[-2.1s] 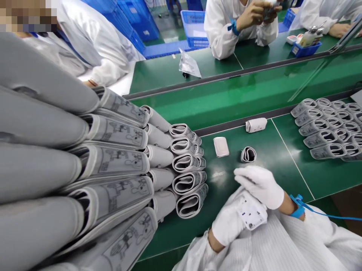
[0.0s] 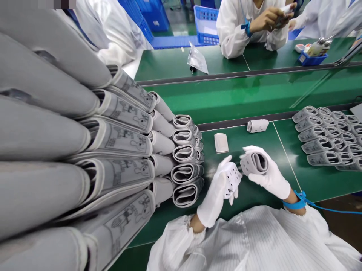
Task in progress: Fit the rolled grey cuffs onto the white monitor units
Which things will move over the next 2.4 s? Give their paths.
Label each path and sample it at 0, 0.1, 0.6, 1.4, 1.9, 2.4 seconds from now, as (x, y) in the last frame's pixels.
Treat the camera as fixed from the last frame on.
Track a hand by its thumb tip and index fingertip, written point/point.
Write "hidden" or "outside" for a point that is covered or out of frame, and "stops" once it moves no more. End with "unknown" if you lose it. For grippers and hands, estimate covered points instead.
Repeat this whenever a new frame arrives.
rolled grey cuff: (254, 163) (254, 166) (246, 171) (243, 176) (245, 176) (240, 197)
left hand: (222, 168)/(231, 156) (216, 166)/(229, 156) (213, 163)/(231, 158) (231, 166)/(235, 161) (233, 188)/(230, 160) (233, 181)/(235, 177)
right hand: (248, 178)/(245, 152) (255, 170)/(251, 145) (240, 186)/(244, 152) (240, 181)/(235, 159) (239, 187)/(238, 161) (248, 180)/(240, 174)

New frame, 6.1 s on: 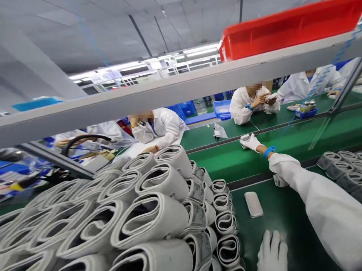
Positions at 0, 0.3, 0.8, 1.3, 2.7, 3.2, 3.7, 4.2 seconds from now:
row of rolled grey cuffs: (334, 167) (334, 167) (334, 167) (339, 203) (303, 236) (295, 233) (308, 232) (235, 229)
left hand: (290, 270)/(286, 245) (279, 264)/(282, 245) (277, 257)/(281, 250) outside/(285, 234) outside/(277, 236) outside/(299, 257) outside/(278, 254) outside
right hand: (241, 142)/(249, 136) (277, 166)/(275, 148) outside (342, 215)/(331, 207) (354, 238)/(337, 217) (263, 195)/(273, 188) (303, 179)/(293, 175) unknown

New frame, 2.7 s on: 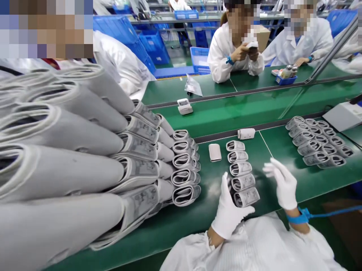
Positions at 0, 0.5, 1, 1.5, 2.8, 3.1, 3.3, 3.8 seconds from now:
row of rolled grey cuffs: (241, 172) (239, 171) (243, 168) (176, 162) (176, 152) stops
row of rolled grey cuffs: (305, 140) (305, 140) (305, 140) (305, 140) hidden (298, 141) (274, 154) (262, 177)
left hand: (250, 208)/(226, 174) (252, 203)/(238, 185) (239, 206)/(221, 182) (192, 204)/(173, 203) (236, 207)/(229, 184) (256, 203)/(256, 181) (253, 193)/(243, 167) (271, 209)/(247, 164)
right hand: (272, 171)/(268, 161) (224, 149)/(234, 144) (254, 133)/(249, 132) unknown

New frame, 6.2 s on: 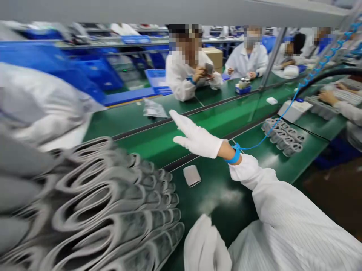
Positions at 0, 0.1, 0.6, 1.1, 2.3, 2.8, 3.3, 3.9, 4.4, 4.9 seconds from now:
row of rolled grey cuffs: (278, 139) (278, 139) (262, 156) (228, 183) (89, 223) (43, 221) (28, 239) stops
row of rolled grey cuffs: (288, 132) (288, 132) (288, 132) (288, 132) (288, 132) (288, 132) (288, 132) (288, 132) (283, 130) (296, 146)
flattened grey cuff: (192, 175) (192, 175) (192, 175) (192, 175) (192, 175) (192, 175) (192, 175) (228, 166) (258, 138) (258, 138)
left hand: (210, 223)/(210, 223) (217, 221)/(222, 215) (240, 204)/(230, 186) (262, 221)/(228, 185) unknown
right hand: (186, 135)/(183, 113) (217, 134)/(219, 115) (269, 168)/(266, 161) (231, 170)/(227, 158) unknown

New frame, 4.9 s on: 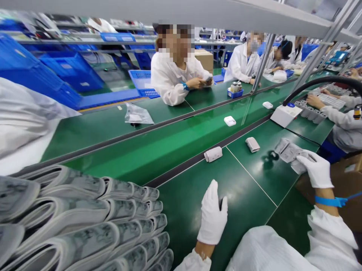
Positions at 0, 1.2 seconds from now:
row of rolled grey cuffs: (291, 153) (212, 221)
left hand: (222, 198)/(216, 182) (220, 231)/(210, 211)
right hand: (296, 157)/(299, 153) (218, 215)/(210, 195)

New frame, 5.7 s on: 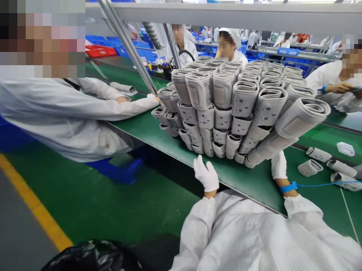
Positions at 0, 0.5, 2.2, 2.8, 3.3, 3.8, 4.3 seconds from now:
white monitor unit: (346, 149) (346, 149) hidden (275, 173) (275, 173) (282, 177) (283, 175)
rolled grey cuff: (310, 168) (310, 168) (310, 168) (310, 168) (300, 164) (301, 165) (297, 170)
left hand: (207, 162)/(201, 155) (276, 202)/(278, 190) (282, 158)/(283, 159) (270, 164)/(276, 162) (267, 159)/(277, 161) (290, 179)/(278, 162) (280, 174)/(272, 160)
right hand: (282, 148)/(278, 145) (264, 174)/(259, 167) unknown

